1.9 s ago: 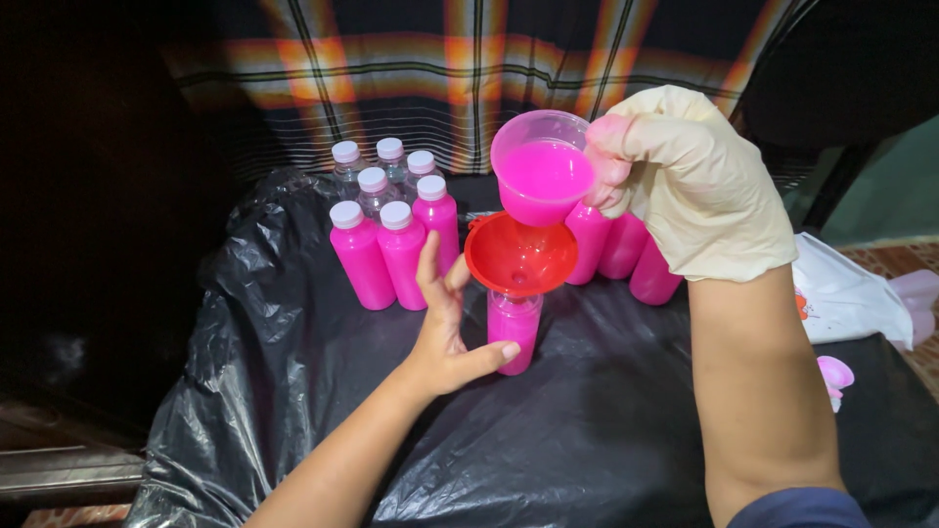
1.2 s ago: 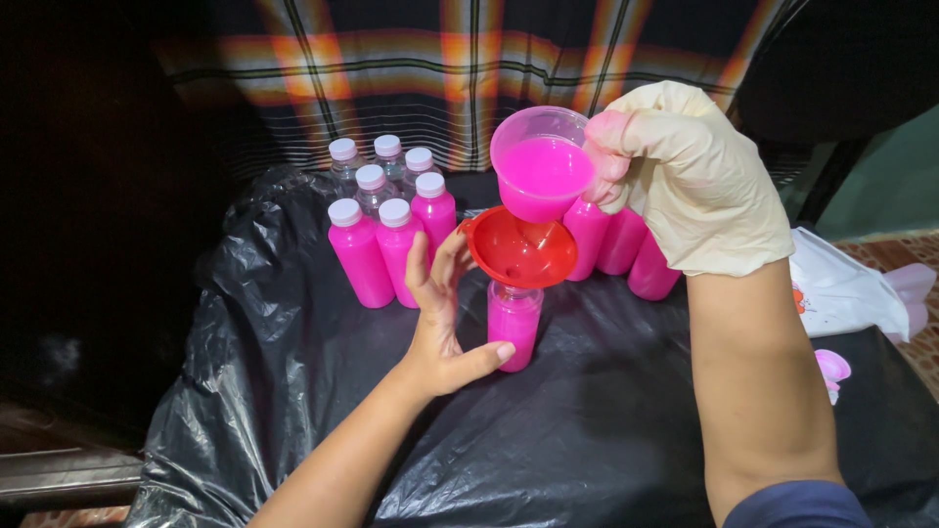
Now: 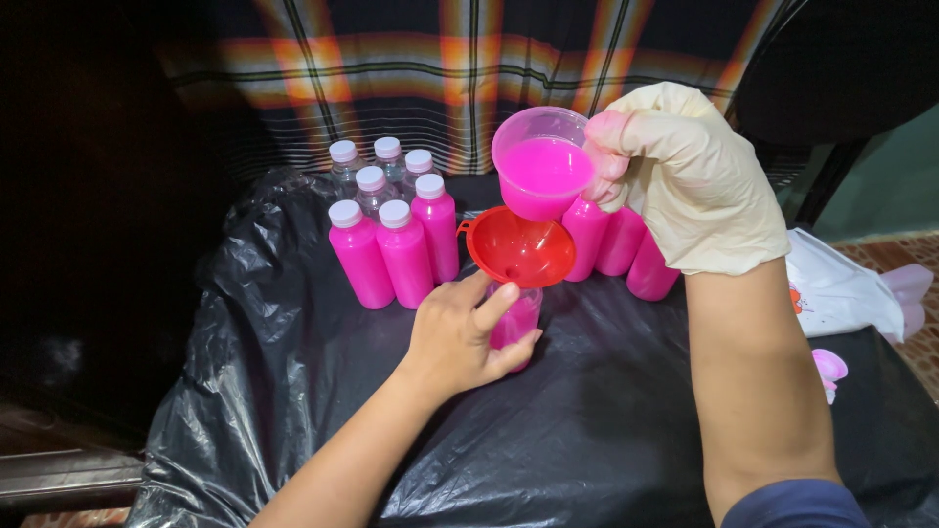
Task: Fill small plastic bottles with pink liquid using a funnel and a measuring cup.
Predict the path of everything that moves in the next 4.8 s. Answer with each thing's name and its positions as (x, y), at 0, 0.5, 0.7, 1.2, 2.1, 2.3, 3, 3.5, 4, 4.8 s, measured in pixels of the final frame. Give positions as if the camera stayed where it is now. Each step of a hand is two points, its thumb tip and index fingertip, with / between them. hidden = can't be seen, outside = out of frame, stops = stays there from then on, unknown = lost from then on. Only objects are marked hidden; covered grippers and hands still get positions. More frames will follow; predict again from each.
left hand: (533, 328)/(518, 284) (529, 324)/(523, 287) (529, 325)/(521, 288) (531, 325)/(434, 238) (533, 328)/(487, 235) (534, 329)/(488, 231) (530, 334)/(485, 231) (533, 335)/(488, 237) (533, 335)/(491, 239) (535, 335)/(482, 232)
right hand: (602, 140)/(608, 169) (602, 139)/(611, 170) (600, 136)/(612, 170) (590, 135)/(603, 170) (590, 139)/(597, 168) (586, 139)/(598, 170) (587, 150)/(593, 174) stops

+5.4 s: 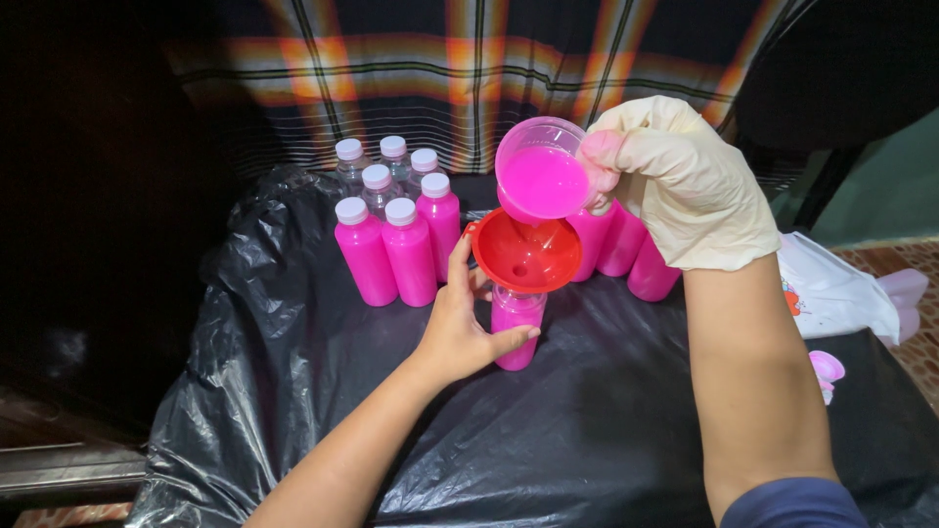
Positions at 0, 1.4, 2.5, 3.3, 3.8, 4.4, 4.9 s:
left hand: (538, 332)/(482, 228) (536, 330)/(472, 222) (533, 325)/(460, 217) (534, 328)/(460, 217) (533, 331)/(461, 218) stops
right hand: (589, 150)/(594, 176) (581, 144)/(589, 170) (579, 142)/(587, 168) (579, 139)/(587, 168) (581, 141)/(587, 167) (582, 140)/(587, 161) (584, 149)/(588, 156)

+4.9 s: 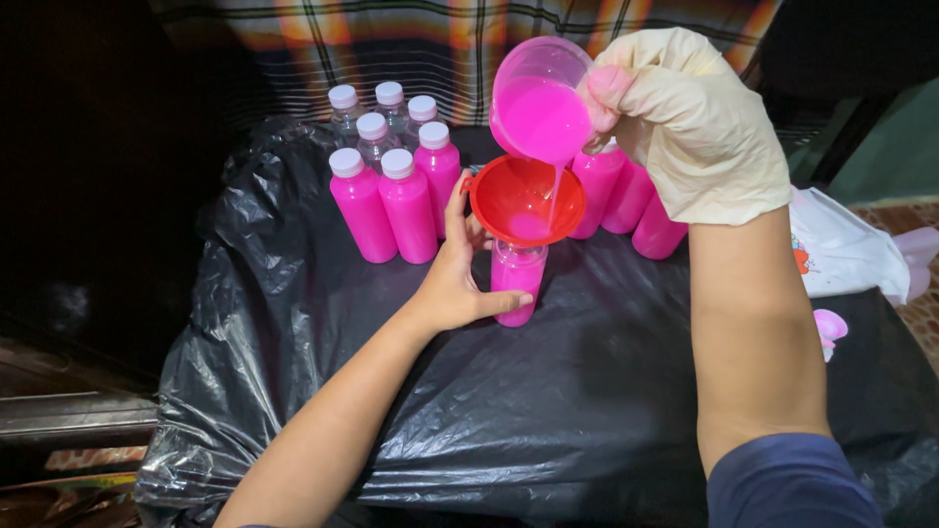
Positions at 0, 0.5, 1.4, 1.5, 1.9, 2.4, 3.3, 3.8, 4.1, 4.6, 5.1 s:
right hand: (593, 88)/(597, 96) (591, 87)/(594, 98) (589, 89)/(593, 101) (588, 85)/(594, 104) (591, 78)/(597, 107) (594, 69)/(605, 105) stops

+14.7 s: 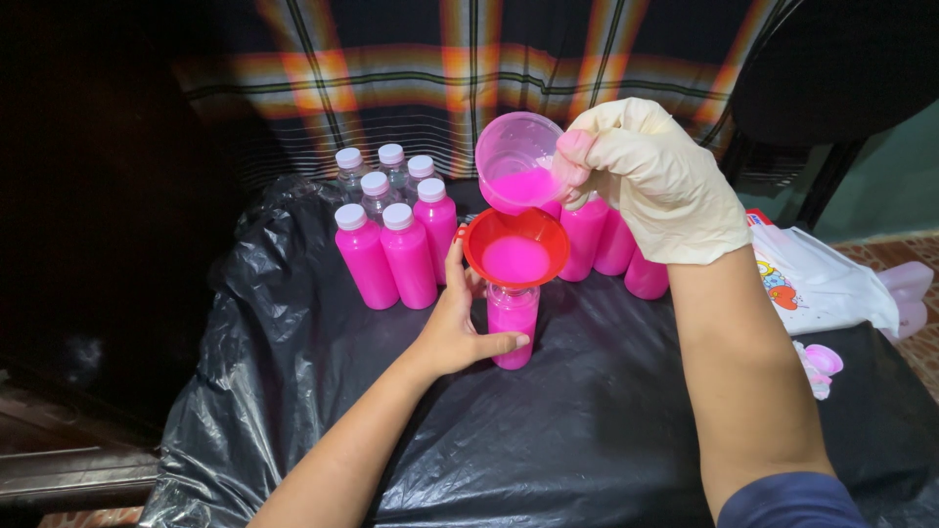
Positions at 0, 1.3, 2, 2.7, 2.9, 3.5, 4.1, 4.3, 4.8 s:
clear plastic measuring cup: (521, 163) (522, 157) (527, 151) (538, 145) (533, 147) (517, 156) stops
left hand: (532, 347)/(463, 227) (526, 339)/(468, 227) (513, 322)/(455, 219) (392, 178)/(348, 131) (376, 122)/(352, 55) (435, 257)/(455, 194) (458, 257)/(470, 240) (459, 257)/(471, 239) (467, 254)/(476, 231)
right hand: (561, 144)/(571, 166) (564, 141)/(573, 174) (571, 124)/(585, 170) (588, 118)/(599, 149) (583, 123)/(592, 154) (564, 135)/(580, 163) stops

